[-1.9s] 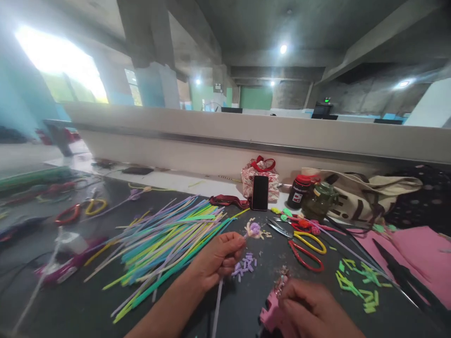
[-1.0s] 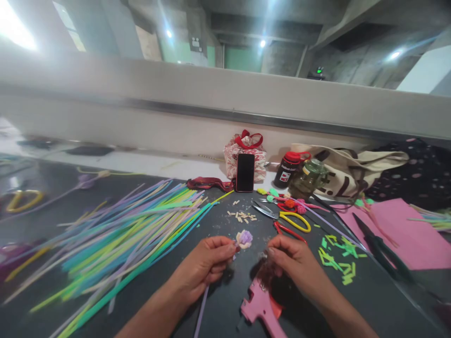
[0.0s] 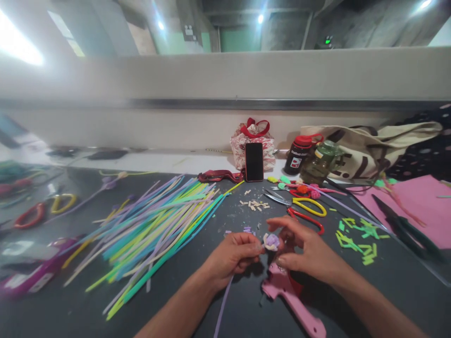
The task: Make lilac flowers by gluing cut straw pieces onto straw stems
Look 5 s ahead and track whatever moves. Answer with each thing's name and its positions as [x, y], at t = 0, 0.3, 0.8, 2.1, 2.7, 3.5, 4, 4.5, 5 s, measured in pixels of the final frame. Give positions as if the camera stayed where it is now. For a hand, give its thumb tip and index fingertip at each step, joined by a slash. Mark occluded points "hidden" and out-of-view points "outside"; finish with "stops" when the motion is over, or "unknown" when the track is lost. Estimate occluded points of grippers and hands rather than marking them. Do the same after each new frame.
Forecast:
lilac flower on a purple stem: [270, 243] [277, 252] [277, 252] [246, 212] [265, 231] [266, 236] [248, 213] [239, 212] [237, 210]
left hand: [264, 247]/[258, 255] [271, 257]/[262, 263] [271, 258]/[263, 263] [242, 224]/[242, 234] [258, 236]/[259, 252] [261, 241]/[259, 260] [245, 226]/[245, 233] [239, 223]/[238, 229] [235, 220]/[233, 225]
right hand: [281, 260]/[266, 226] [279, 272]/[265, 249] [275, 263]/[268, 252] [277, 235]/[270, 229] [273, 254]/[256, 221] [262, 246]/[257, 240] [309, 217]/[300, 205] [309, 214]/[297, 202] [299, 218]/[298, 190]

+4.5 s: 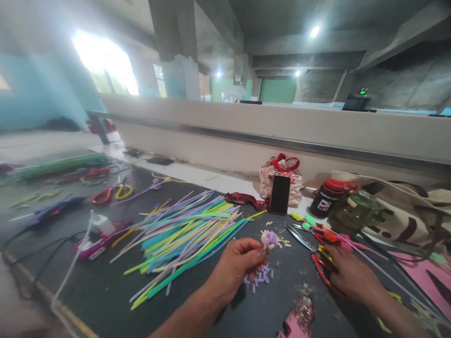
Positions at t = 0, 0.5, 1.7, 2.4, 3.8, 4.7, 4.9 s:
lilac flower on a purple stem: [268, 240] [266, 238] [257, 232] [258, 236] [257, 231] [258, 235] [258, 235]
red-handled scissors: [314, 254] [321, 254] [285, 262] [288, 261] [313, 256] [295, 261] [295, 261]
left hand: [268, 251]/[264, 258] [265, 248]/[260, 252] [262, 246]/[257, 249] [262, 249]/[259, 250] [261, 241]/[257, 247] [263, 245]/[263, 253] [263, 244]/[262, 253]
right hand: [338, 269]/[323, 250] [326, 268]/[327, 236] [284, 281]/[282, 248] [285, 280]/[278, 247] [311, 272]/[301, 242] [293, 282]/[284, 250] [296, 283]/[285, 253]

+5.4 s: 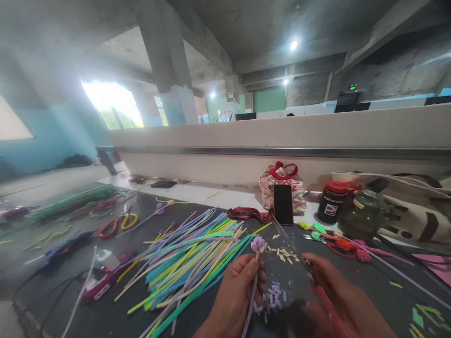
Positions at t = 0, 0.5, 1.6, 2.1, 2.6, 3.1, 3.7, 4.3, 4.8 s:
lilac flower on a purple stem: [258, 246] [259, 249] [265, 261] [266, 261] [265, 261] [260, 249] [258, 245] [258, 243] [264, 252]
red-handled scissors: [310, 274] [298, 280] [303, 286] [302, 285] [303, 283] [318, 273] [312, 274] [310, 273] [302, 281]
left hand: [259, 258]/[262, 269] [263, 260]/[264, 274] [266, 270]/[265, 289] [267, 270]/[266, 291] [268, 269]/[266, 286] [258, 258]/[262, 273] [256, 255]/[260, 267] [256, 257]/[258, 264] [266, 267]/[263, 276]
right hand: [313, 300]/[298, 262] [304, 306]/[293, 270] [309, 315]/[294, 276] [313, 312]/[294, 276] [312, 307]/[296, 271] [323, 291]/[306, 259] [311, 295]/[299, 263] [314, 294]/[302, 263] [305, 305]/[293, 269]

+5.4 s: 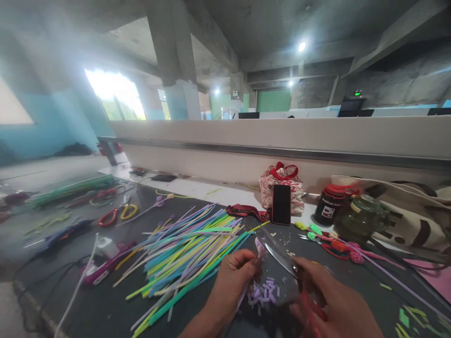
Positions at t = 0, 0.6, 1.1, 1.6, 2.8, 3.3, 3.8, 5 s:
lilac flower on a purple stem: [261, 248] [261, 248] [266, 253] [267, 255] [264, 253] [266, 255] [264, 245] [254, 237]
red-handled scissors: [297, 276] [302, 274] [312, 268] [312, 270] [307, 278] [322, 275] [313, 273] [322, 261]
left hand: [262, 261]/[258, 270] [261, 262]/[258, 273] [264, 268]/[261, 272] [264, 267]/[258, 271] [256, 260]/[251, 267] [257, 261]/[254, 267] [262, 258]/[256, 275] [252, 248]/[254, 264]
right hand: [301, 298]/[292, 265] [304, 297]/[294, 263] [312, 286]/[303, 256] [315, 291]/[303, 258] [312, 307]/[295, 272] [328, 301]/[311, 264] [317, 296]/[305, 264] [323, 276]/[315, 252]

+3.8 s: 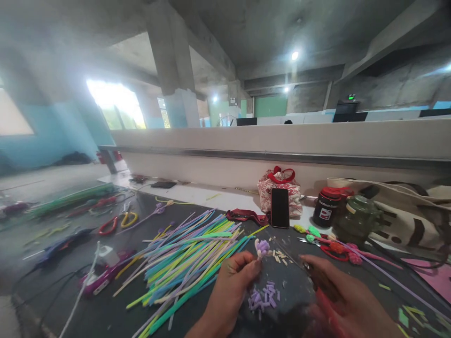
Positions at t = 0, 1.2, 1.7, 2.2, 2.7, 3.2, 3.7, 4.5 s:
lilac flower on a purple stem: [262, 248] [252, 239] [249, 227] [254, 227] [283, 211] [340, 204] [307, 222] [306, 227]
red-handled scissors: [310, 274] [319, 262] [322, 269] [325, 275] [334, 292] [351, 323] stops
left hand: [260, 260]/[255, 277] [250, 250]/[253, 267] [249, 240]/[253, 247] [256, 243]/[262, 245] [271, 231]/[279, 229] [225, 239]/[230, 251] [271, 243]/[271, 237] [251, 236]/[251, 265]
right hand: [314, 296]/[302, 264] [320, 277]/[312, 254] unknown

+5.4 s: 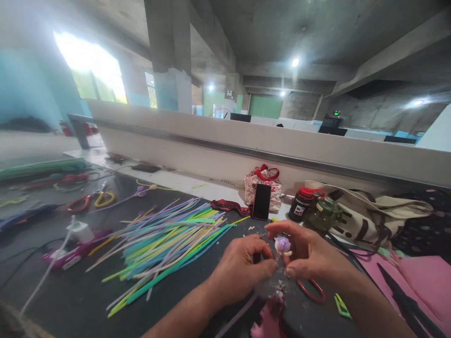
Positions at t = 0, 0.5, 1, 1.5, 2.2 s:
lilac flower on a purple stem: [282, 247] [285, 253] [284, 252] [269, 239] [280, 250]
left hand: [272, 266]/[271, 273] [276, 272]/[274, 281] [280, 271]/[273, 281] [267, 255]/[263, 267] [271, 263]/[269, 275]
right hand: [287, 276]/[269, 231] [284, 270]/[276, 254] [279, 266]/[275, 255] [283, 265]/[270, 225] [275, 265]/[272, 248]

